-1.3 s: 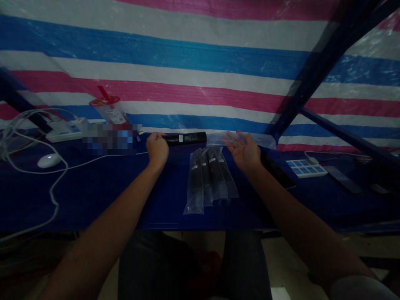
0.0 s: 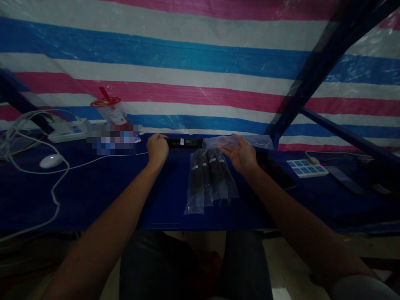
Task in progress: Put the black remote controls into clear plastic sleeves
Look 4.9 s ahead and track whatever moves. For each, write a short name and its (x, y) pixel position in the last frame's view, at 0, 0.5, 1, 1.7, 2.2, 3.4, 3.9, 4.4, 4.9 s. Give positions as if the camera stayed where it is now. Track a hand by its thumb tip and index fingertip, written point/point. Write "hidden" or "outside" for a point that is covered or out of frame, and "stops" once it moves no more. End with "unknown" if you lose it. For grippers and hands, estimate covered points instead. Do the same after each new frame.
black remote control: (180, 142) (181, 144) (183, 146) (192, 147) (201, 144) (195, 141) (210, 141) (219, 141) (197, 163)
clear plastic sleeve: (238, 142) (237, 143) (238, 144) (235, 143) (241, 132) (215, 137) (208, 139) (209, 140) (192, 174)
right hand: (236, 136)/(234, 135) (231, 142)/(231, 136) (230, 144)/(235, 137) (225, 143)/(229, 137) (218, 144)/(224, 132) (218, 142)/(220, 140) (220, 142)/(222, 141) (228, 138)/(229, 137) (196, 149)/(201, 139)

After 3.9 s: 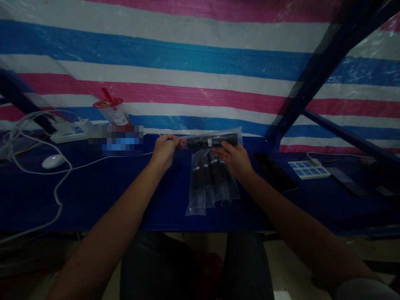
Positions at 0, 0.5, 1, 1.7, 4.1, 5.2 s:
black remote control: (212, 142) (221, 142) (199, 164) (190, 172) stops
clear plastic sleeve: (209, 140) (211, 141) (194, 175) (189, 183) stops
left hand: (181, 140)/(178, 139) (181, 139)/(176, 138) (184, 144)/(182, 148) (180, 154)/(177, 157) unknown
right hand: (221, 143)/(224, 142) (230, 139)/(231, 138) (198, 150)/(203, 140) (228, 149)/(231, 156) unknown

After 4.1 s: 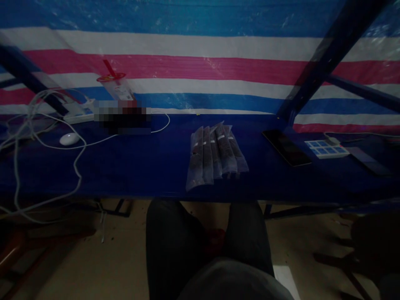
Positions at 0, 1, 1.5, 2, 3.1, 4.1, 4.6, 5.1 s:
black remote control: (197, 148) (197, 148) (197, 148) (197, 148) (198, 148) (198, 107) (224, 110) (204, 115)
clear plastic sleeve: (196, 157) (196, 157) (196, 157) (196, 157) (197, 159) (195, 113) (224, 108) (215, 91)

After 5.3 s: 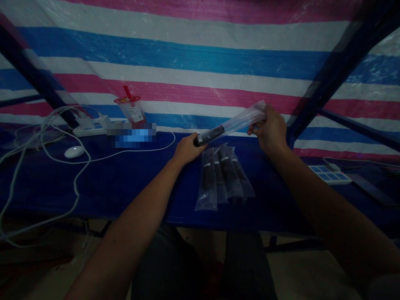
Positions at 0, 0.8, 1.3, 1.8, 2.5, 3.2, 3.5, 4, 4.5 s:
black remote control: (202, 138) (211, 136) (219, 145) (220, 145) (224, 143) stops
clear plastic sleeve: (233, 124) (251, 138) (251, 140) (251, 141) (255, 141) stops
black battery cover: hidden hidden hidden hidden (207, 144) (199, 138) (200, 138) (203, 143) hidden
left hand: (207, 146)/(202, 143) (218, 145)/(208, 134) (225, 151)/(214, 140) (214, 142)/(208, 146) (215, 153)/(215, 142) (201, 129)/(201, 139) (202, 131)/(202, 139) (213, 147)/(211, 141) (216, 149)/(215, 140)
right hand: (263, 102)/(254, 113) (250, 133)/(239, 134) (233, 143)/(233, 140) (234, 142)/(235, 140) (238, 141)/(240, 139) stops

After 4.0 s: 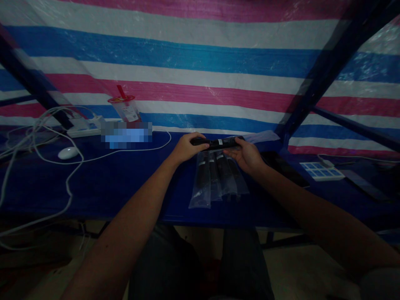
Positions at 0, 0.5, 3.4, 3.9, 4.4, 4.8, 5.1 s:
black remote control: (219, 142) (219, 143) hidden hidden (187, 138) (197, 141) (204, 140)
clear plastic sleeve: (249, 139) (250, 139) (245, 137) (244, 138) (242, 138) (241, 137) (238, 138)
right hand: (235, 139)/(235, 139) (235, 139)/(235, 138) (243, 134)/(238, 133) (242, 135)/(239, 133) (240, 137)/(236, 135) (233, 139)/(231, 136) (226, 142)/(230, 135)

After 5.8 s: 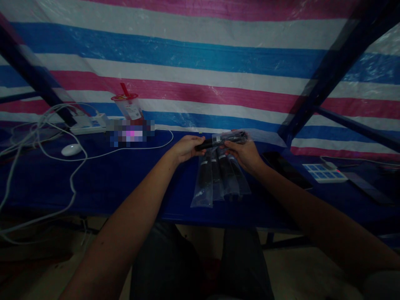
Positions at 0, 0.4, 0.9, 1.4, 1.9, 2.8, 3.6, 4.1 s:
black remote control: (219, 140) (227, 138) (233, 139) (232, 138) (235, 138) (226, 143) (181, 148) (178, 157)
clear plastic sleeve: (248, 137) (250, 134) (246, 135) (238, 136) (233, 138) (222, 145) (183, 148) (177, 162)
left hand: (206, 139)/(206, 142) (206, 137)/(215, 141) (210, 141)/(216, 136) (207, 141)/(207, 134) (212, 141)/(198, 143) (211, 136)/(212, 132) (183, 154)/(179, 140) (186, 154)/(182, 145)
right hand: (224, 143)/(233, 131) (222, 142)/(226, 135) (221, 142)/(225, 130) (231, 132)/(231, 132) (231, 137)/(232, 136) (223, 140)/(222, 143) (229, 143)/(227, 143) (227, 146)/(225, 147)

